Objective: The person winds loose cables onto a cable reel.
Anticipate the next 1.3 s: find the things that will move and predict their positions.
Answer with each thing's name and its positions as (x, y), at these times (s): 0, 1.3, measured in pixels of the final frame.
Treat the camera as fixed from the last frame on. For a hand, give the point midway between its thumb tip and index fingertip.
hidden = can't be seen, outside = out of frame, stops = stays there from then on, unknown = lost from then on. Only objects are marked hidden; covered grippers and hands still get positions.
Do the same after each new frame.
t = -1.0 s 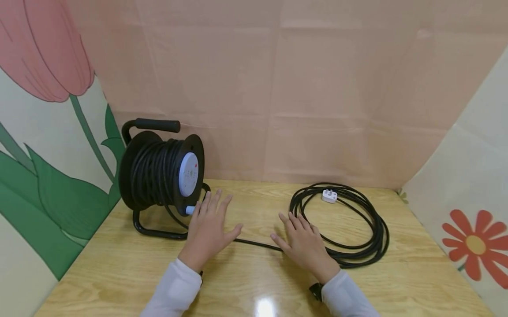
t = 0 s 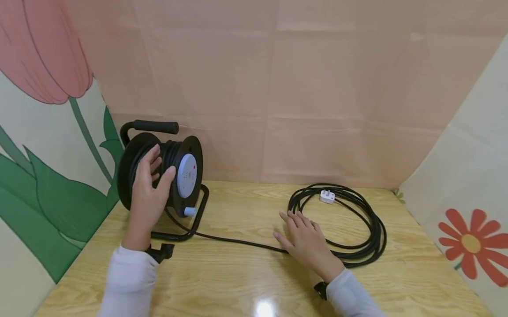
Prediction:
left hand: (179, 156) (156, 119)
right hand: (290, 222) (307, 225)

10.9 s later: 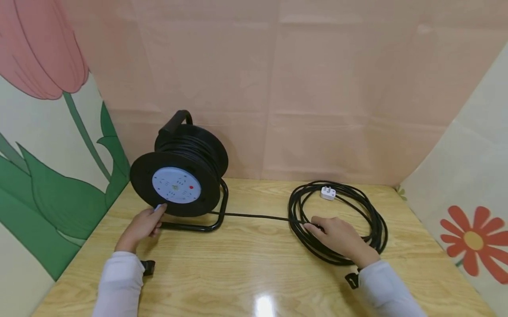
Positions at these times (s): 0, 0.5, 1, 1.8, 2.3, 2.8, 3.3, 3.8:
left hand: (177, 214) (178, 214) (177, 212) (161, 199) (154, 193) (147, 178) (150, 170) (154, 164)
right hand: (322, 230) (331, 234) (360, 236) (349, 228) (342, 221) (337, 218) (331, 212) (329, 205)

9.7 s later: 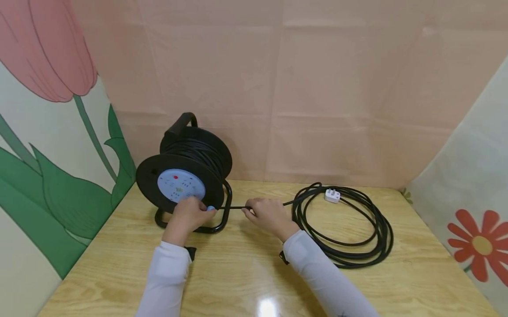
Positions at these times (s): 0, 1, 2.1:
right hand: (258, 210) (311, 205) (326, 198)

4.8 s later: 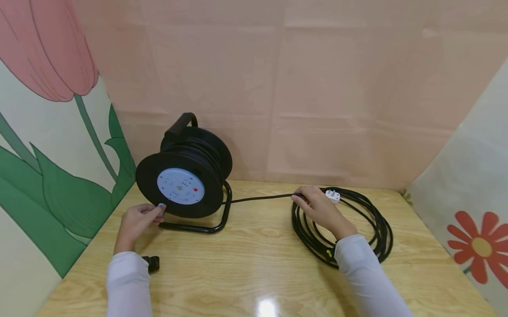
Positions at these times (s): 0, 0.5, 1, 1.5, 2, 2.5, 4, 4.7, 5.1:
left hand: (176, 209) (172, 205) (164, 197) (158, 191) (154, 185) (153, 178) (155, 170) (161, 164) (167, 161)
right hand: (305, 199) (301, 199) (293, 199) (293, 199) (288, 207) (294, 220) (330, 227) (328, 216) (322, 212)

